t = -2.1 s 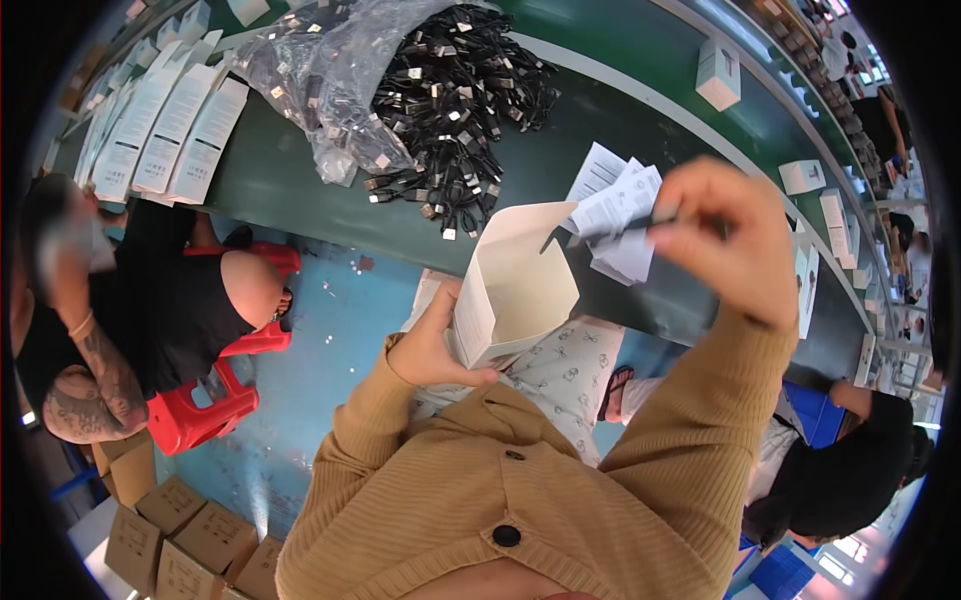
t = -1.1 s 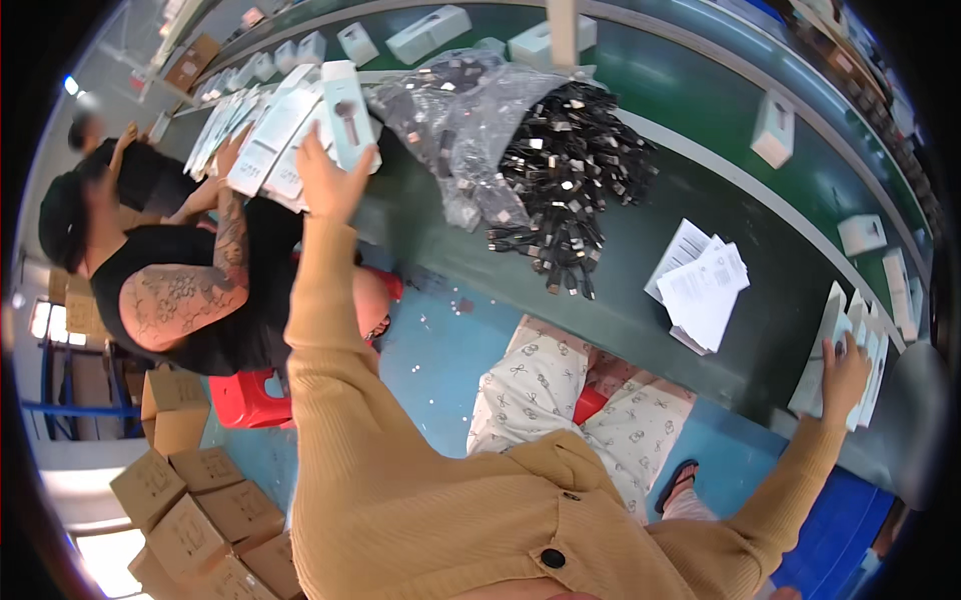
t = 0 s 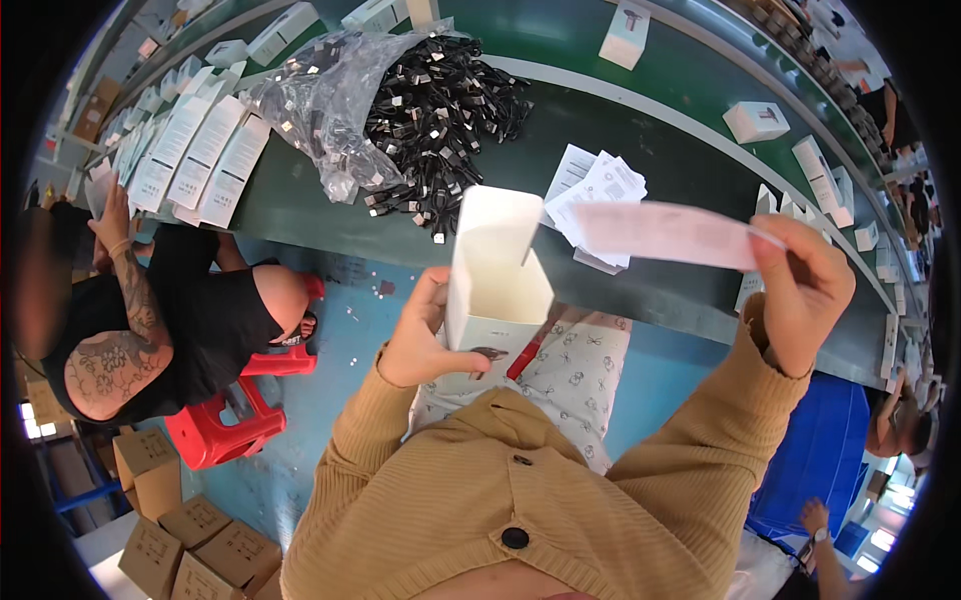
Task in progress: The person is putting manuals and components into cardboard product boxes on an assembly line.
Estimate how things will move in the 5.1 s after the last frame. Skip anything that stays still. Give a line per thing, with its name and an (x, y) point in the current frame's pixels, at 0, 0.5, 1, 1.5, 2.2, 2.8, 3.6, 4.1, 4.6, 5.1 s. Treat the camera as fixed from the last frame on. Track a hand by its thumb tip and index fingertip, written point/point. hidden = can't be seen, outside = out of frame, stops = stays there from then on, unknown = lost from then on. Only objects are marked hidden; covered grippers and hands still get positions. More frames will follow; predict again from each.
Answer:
white product box: (495, 285) (477, 300) (433, 307) (478, 309) (727, 259) (768, 265) stops
white product box: hidden hidden hidden hidden hidden (180, 146) (192, 161) (193, 196) (533, 330) (540, 328)
printed paper manual: (668, 234) (499, 284) hidden hidden hidden hidden hidden hidden hidden hidden
printed paper manual: hidden hidden hidden (597, 205) (597, 205) (597, 205) (593, 210) (674, 171) (575, 343) (665, 310)
black USB cable: hidden hidden (495, 176) (482, 320) hidden hidden hidden hidden hidden hidden
left hand: (487, 365)/(464, 271) (490, 389)/(463, 296) (458, 378)/(419, 299) (487, 383)/(453, 294) (534, 326)/(503, 229) (219, 162)/(171, 143) (202, 183)/(172, 165) (164, 211)/(180, 182) (503, 341)/(494, 255) (535, 406)/(524, 292)
right hand: (751, 232)/(753, 217) (516, 256)/(513, 232) (513, 171)/(520, 163) (527, 339)/(515, 297) (712, 288)/(743, 260) (694, 221)/(712, 201) (624, 201)/(636, 172) (713, 184)/(699, 177) (614, 311)/(604, 308) (733, 292)/(734, 275)

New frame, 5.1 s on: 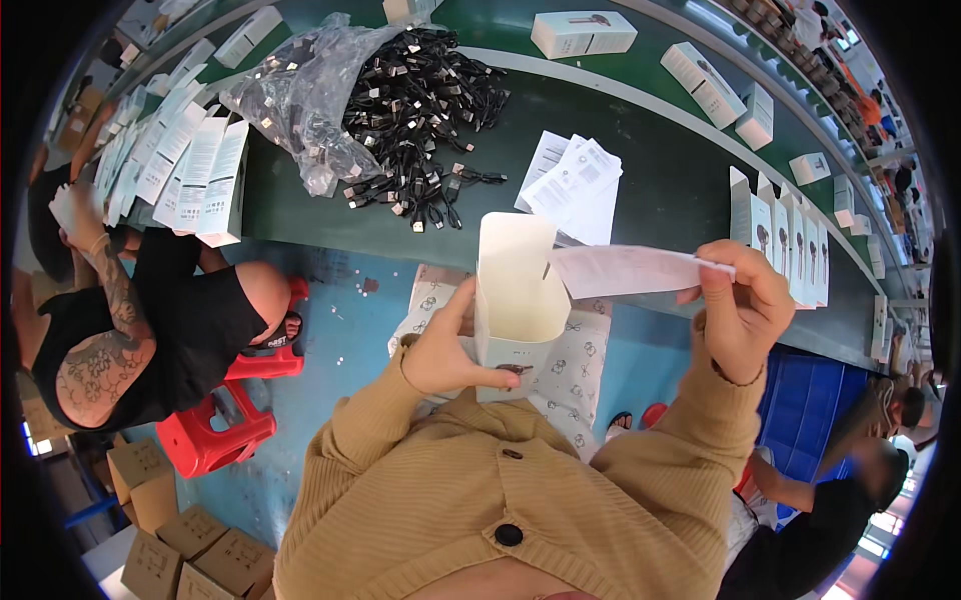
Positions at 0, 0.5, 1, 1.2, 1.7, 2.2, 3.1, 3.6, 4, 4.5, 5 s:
white product box: (518, 307) (507, 294) (459, 303) (478, 303) (531, 301) (714, 256) (719, 244) stops
white product box: hidden hidden hidden hidden hidden hidden (239, 185) (259, 173) (468, 287) (590, 355) (588, 331)
white product box: hidden hidden hidden hidden hidden hidden (161, 157) (159, 182) (338, 365) (476, 364) (449, 374)
white product box: hidden hidden hidden hidden hidden hidden (205, 179) (227, 196) (430, 328) (544, 355) (536, 352)
printed paper manual: (634, 270) (500, 270) hidden hidden hidden hidden hidden hidden hidden hidden hidden
black USB cable: (480, 177) (480, 177) (477, 164) (484, 278) (509, 317) hidden hidden hidden hidden hidden hidden
left hand: (517, 385)/(501, 273) (509, 380)/(487, 268) (473, 367)/(418, 264) (481, 364)/(432, 258) (529, 366)/(470, 246) (217, 168)/(168, 156) (150, 175)/(158, 178) (154, 233)/(186, 212) (390, 435)/(382, 373) (487, 421)/(483, 389) (425, 371)/(415, 349)
right hand: (706, 258)/(706, 241) (535, 304)/(516, 277) (497, 179)/(497, 165) (520, 301)/(491, 269) (512, 369)/(546, 283) (737, 236)/(746, 190) (221, 160)/(263, 135) (238, 188)/(273, 147) (466, 339)/(445, 233) (566, 367)/(573, 304) (603, 380)/(619, 317)

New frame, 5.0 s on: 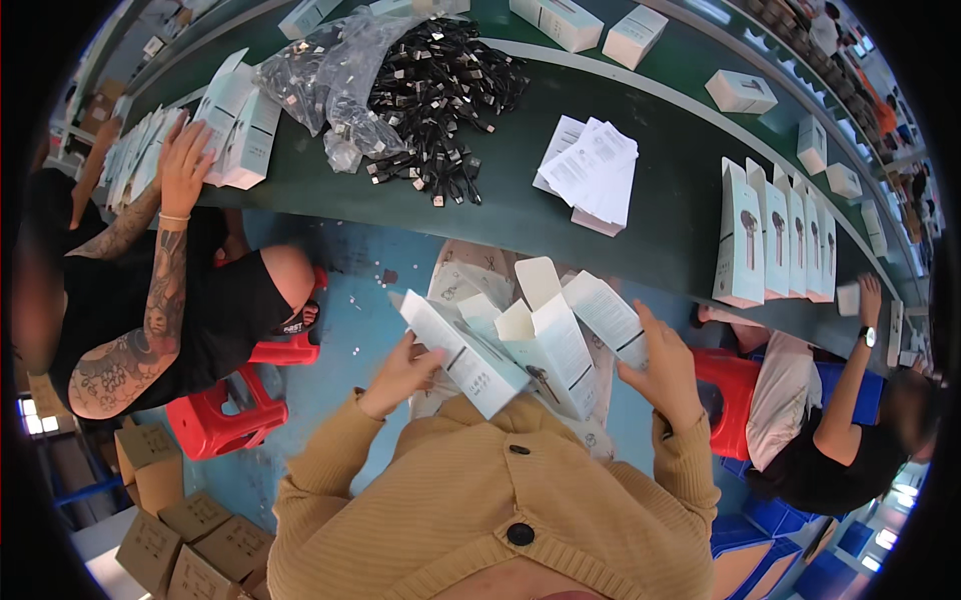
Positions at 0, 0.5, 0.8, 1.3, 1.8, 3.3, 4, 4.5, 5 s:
white product box: (608, 318) (604, 211) (412, 243) (383, 243) (412, 239) (391, 270) (479, 272) (696, 198) (709, 202)
white product box: (466, 357) (471, 341) (471, 341) (471, 341) (471, 341) (471, 341) (471, 341) (471, 341) (470, 317)
printed paper manual: (589, 165) (589, 165) (589, 165) (597, 156) (594, 161) (407, 294) hidden hidden hidden
left hand: (441, 352)/(432, 331) (449, 351)/(435, 283) (491, 341)/(444, 217) (449, 332)/(439, 242) (453, 326)/(447, 245) (425, 359)/(416, 262) (486, 343)/(470, 238) (480, 305)/(431, 229) (475, 325)/(397, 282)
right hand: (621, 370)/(640, 305) (635, 336)/(663, 232) (500, 346)/(488, 298) (581, 190)/(590, 171) (610, 203)/(608, 197) (483, 199)/(501, 183) (526, 313)/(483, 261) (691, 252)/(726, 196) (601, 215)/(621, 167)

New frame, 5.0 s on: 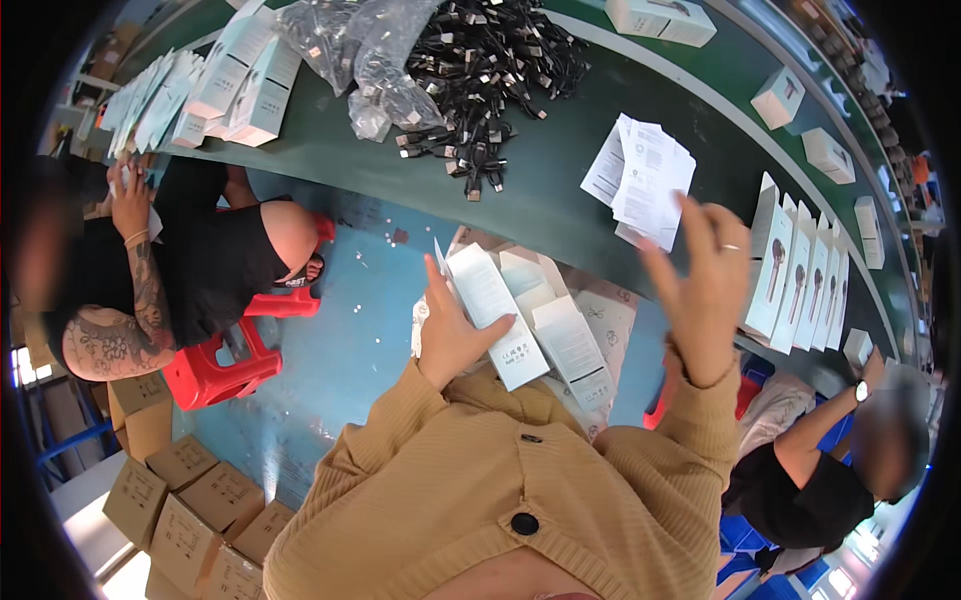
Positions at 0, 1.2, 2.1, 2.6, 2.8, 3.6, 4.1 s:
white product box: (495, 315) (435, 297) (523, 303) (517, 303) (502, 301) (462, 296) (475, 278)
printed paper manual: (650, 180) (657, 179) (721, 215) (601, 208) (585, 214) hidden hidden
black USB cable: hidden hidden hidden hidden hidden (513, 170) (567, 124)
left hand: (495, 314)/(417, 261) (438, 370)/(441, 269) (497, 362)/(512, 266) (490, 368)/(516, 271) unknown
right hand: (656, 239)/(688, 196) (665, 241)/(670, 236) (776, 242)/(784, 209) (665, 183)/(649, 154) (632, 194)/(620, 161) (515, 173)/(520, 159) (589, 129)/(593, 115)

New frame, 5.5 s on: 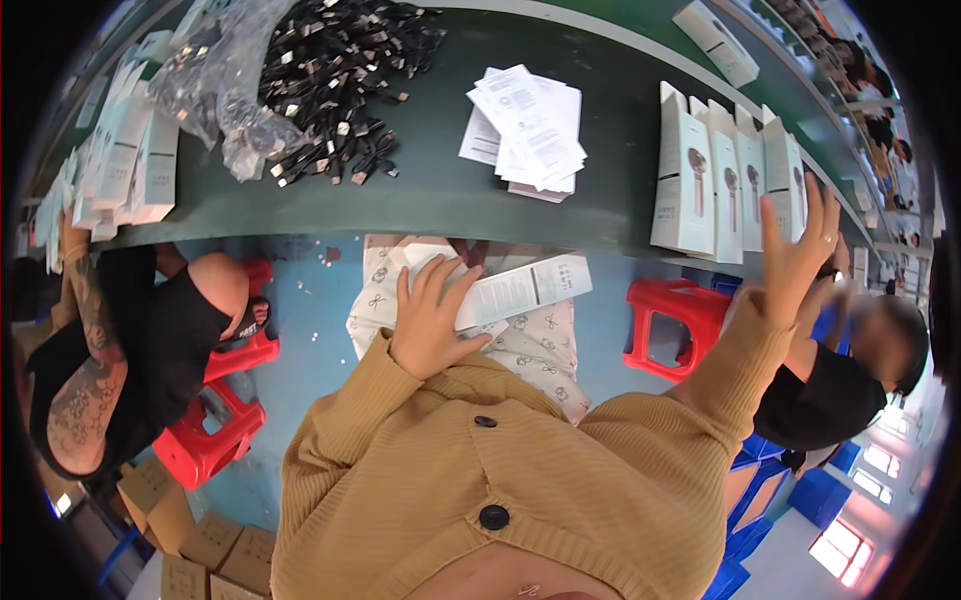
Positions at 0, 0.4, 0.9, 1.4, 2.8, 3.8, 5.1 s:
white product box: (520, 291) (461, 327) (314, 301) (372, 288) (381, 272) (328, 291) (672, 162)
white product box: (429, 258) (429, 258) (429, 258) (429, 258) (429, 258) (429, 258) (452, 292)
printed paper manual: (529, 123) (529, 123) (529, 123) (533, 123) (408, 245) hidden hidden
left hand: (478, 333)/(470, 273) (441, 364)/(424, 292) (391, 382)/(365, 283) (426, 361)/(378, 267) (442, 347)/(385, 253) (407, 332)/(341, 266) (466, 290)/(392, 244)
right hand: (754, 198)/(792, 173) (509, 343)/(470, 291) (397, 363)/(379, 306) (521, 96)/(506, 64) (487, 186)/(450, 174) (418, 157)/(426, 130) (691, 194)/(717, 170)

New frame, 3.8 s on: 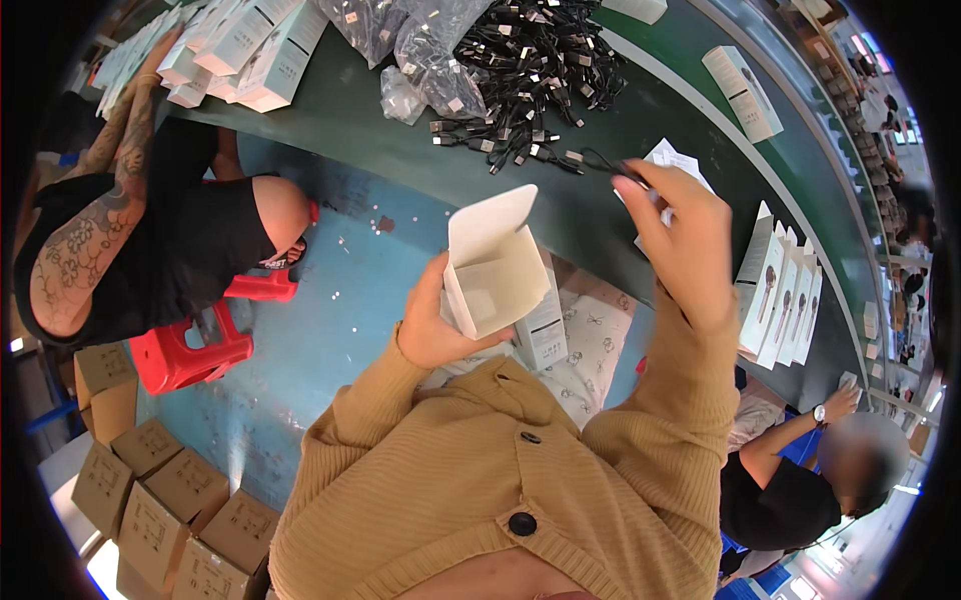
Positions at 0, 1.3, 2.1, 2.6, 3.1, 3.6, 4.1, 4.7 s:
white product box: (494, 270) (773, 280) (794, 273) stops
white product box: (541, 327) (537, 309) (452, 306) (449, 294) (494, 297) (523, 301) (529, 301) (563, 294)
printed paper manual: hidden (677, 204) (677, 204) (675, 202) (670, 212) (670, 211) (668, 213) (706, 239)
left hand: (506, 332)/(464, 246) (549, 312)/(501, 243) (430, 379)/(398, 267) (453, 370)/(466, 271) (485, 378)/(513, 282) (508, 378)/(535, 290) (517, 374)/(542, 289) (538, 371)/(565, 286)
right hand: (617, 193)/(627, 174) (757, 303)/(783, 291) (480, 374)/(487, 267) (660, 257)/(675, 204) (675, 272)/(673, 229) (672, 263)/(671, 217) (689, 184)/(691, 163) (788, 233)/(786, 218)

